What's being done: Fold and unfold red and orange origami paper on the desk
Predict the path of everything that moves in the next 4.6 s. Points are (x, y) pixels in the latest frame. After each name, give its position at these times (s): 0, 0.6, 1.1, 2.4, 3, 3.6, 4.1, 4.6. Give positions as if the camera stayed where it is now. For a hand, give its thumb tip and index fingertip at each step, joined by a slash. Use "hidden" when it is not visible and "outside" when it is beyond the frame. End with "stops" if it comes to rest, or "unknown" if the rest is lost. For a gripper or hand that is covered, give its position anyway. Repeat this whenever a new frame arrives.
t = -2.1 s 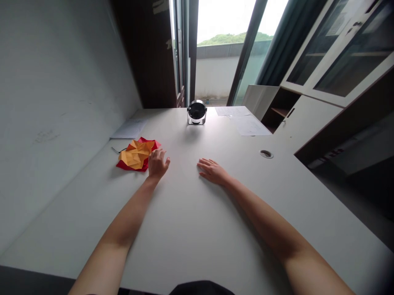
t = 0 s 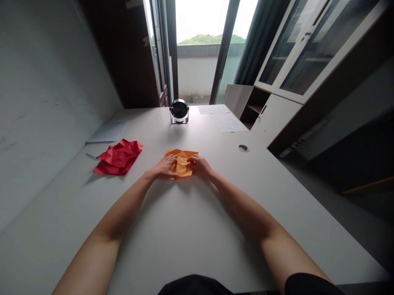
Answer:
left hand: (179, 177)/(178, 165) (178, 171)/(177, 157) (170, 162)/(169, 163) (177, 168)/(175, 159) unknown
right hand: (189, 166)/(187, 163) (184, 174)/(184, 158) (191, 162)/(191, 163) (185, 170)/(185, 159) (183, 169)/(181, 161) (185, 169)/(180, 165) (188, 166)/(184, 161) (185, 169)/(183, 160)

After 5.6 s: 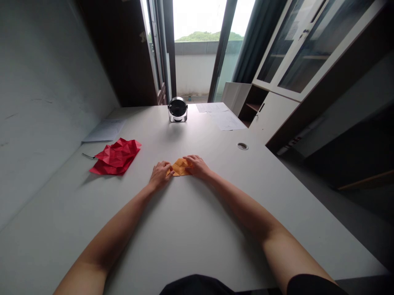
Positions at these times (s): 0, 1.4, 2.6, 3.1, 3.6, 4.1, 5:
orange origami paper: (180, 167) (181, 166) (174, 178) (174, 175) (168, 168) (172, 167) (179, 167)
left hand: (174, 172)/(173, 172) (175, 169)/(176, 167) (174, 169)/(175, 172) (171, 167)/(172, 171) (160, 159)/(163, 162) (163, 160)/(165, 162) (168, 163)/(169, 164)
right hand: (187, 168)/(183, 158) (189, 158)/(188, 153) (180, 171)/(180, 174) (181, 170)/(182, 174) (184, 161)/(182, 165) (180, 165)/(179, 166) (182, 164)/(183, 162)

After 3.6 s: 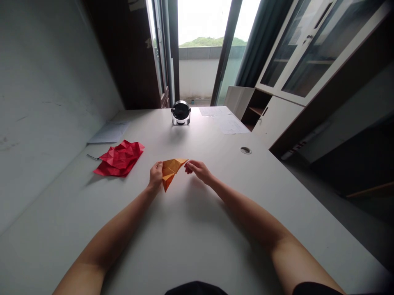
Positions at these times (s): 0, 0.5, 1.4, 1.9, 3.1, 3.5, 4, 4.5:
orange origami paper: (171, 170) (175, 170) (182, 170) (187, 172) (174, 179) (178, 177) (179, 175) (181, 174)
left hand: (163, 162)/(166, 165) (166, 163)/(168, 165) (172, 166)/(172, 167) (175, 168)/(177, 171) (173, 167)/(172, 169) (174, 171)/(175, 167) (176, 175)/(180, 172) (174, 175)/(174, 177)
right hand: (188, 165)/(186, 169) (183, 169)/(182, 169) (185, 167)/(186, 165) (185, 171)/(182, 170) (184, 178)/(180, 177) (187, 177)/(182, 177) (186, 177)/(183, 177) (187, 171)/(188, 175)

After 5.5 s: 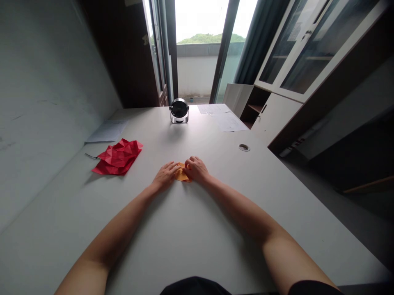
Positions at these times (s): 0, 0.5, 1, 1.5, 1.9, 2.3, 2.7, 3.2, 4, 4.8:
orange origami paper: (182, 173) (185, 172) (185, 171) (185, 172) (185, 174) (185, 177) (184, 176) (177, 163) (180, 164) (181, 162)
left hand: (175, 174)/(181, 168) (176, 177)/(182, 169) (178, 176)/(182, 170) (178, 178)/(181, 167) (178, 177)/(180, 166) (175, 173)/(178, 173) (176, 173)/(176, 177) (169, 164)/(170, 168) (172, 168)/(171, 175) (171, 168)/(172, 167)
right hand: (185, 168)/(186, 167) (193, 163)/(193, 162) (195, 160)/(196, 160) (189, 164)/(190, 165) (188, 164)/(189, 167) (186, 164)/(187, 169) (185, 163)/(187, 169) (186, 164)/(183, 162) (184, 165)/(185, 166) (185, 164)/(187, 167)

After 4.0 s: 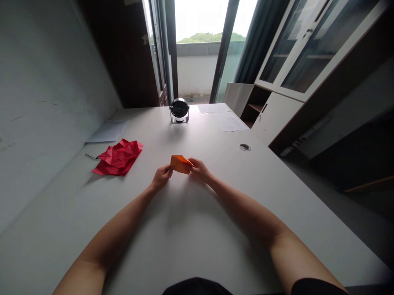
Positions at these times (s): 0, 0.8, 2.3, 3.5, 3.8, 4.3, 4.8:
left hand: (173, 168)/(172, 175) (172, 168)/(173, 168) (176, 173)/(172, 176) (178, 176)/(182, 169) (181, 178)/(182, 168) (180, 178)/(181, 169) (178, 175)/(181, 168)
right hand: (185, 165)/(186, 167) (187, 165)/(189, 167) (185, 168)/(189, 170) (186, 169)/(189, 166) (195, 162)/(194, 162) (187, 172)/(185, 168) (184, 170)/(185, 170)

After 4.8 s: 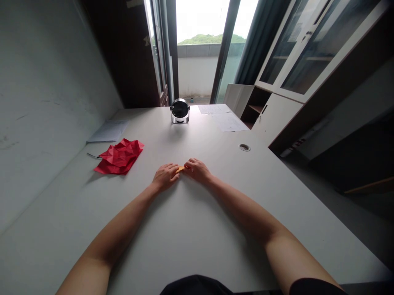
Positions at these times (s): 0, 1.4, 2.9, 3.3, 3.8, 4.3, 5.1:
left hand: (178, 174)/(181, 168) (173, 167)/(177, 160) (174, 168)/(177, 161) (175, 168)/(176, 159) (174, 166)/(175, 167) (172, 165)/(171, 165) (175, 166)/(174, 169)
right hand: (184, 170)/(185, 169) (181, 168)/(181, 162) (184, 167)/(182, 166) (182, 168)/(183, 165) (182, 168)/(185, 171) (181, 173)/(181, 171) (185, 163)/(186, 167)

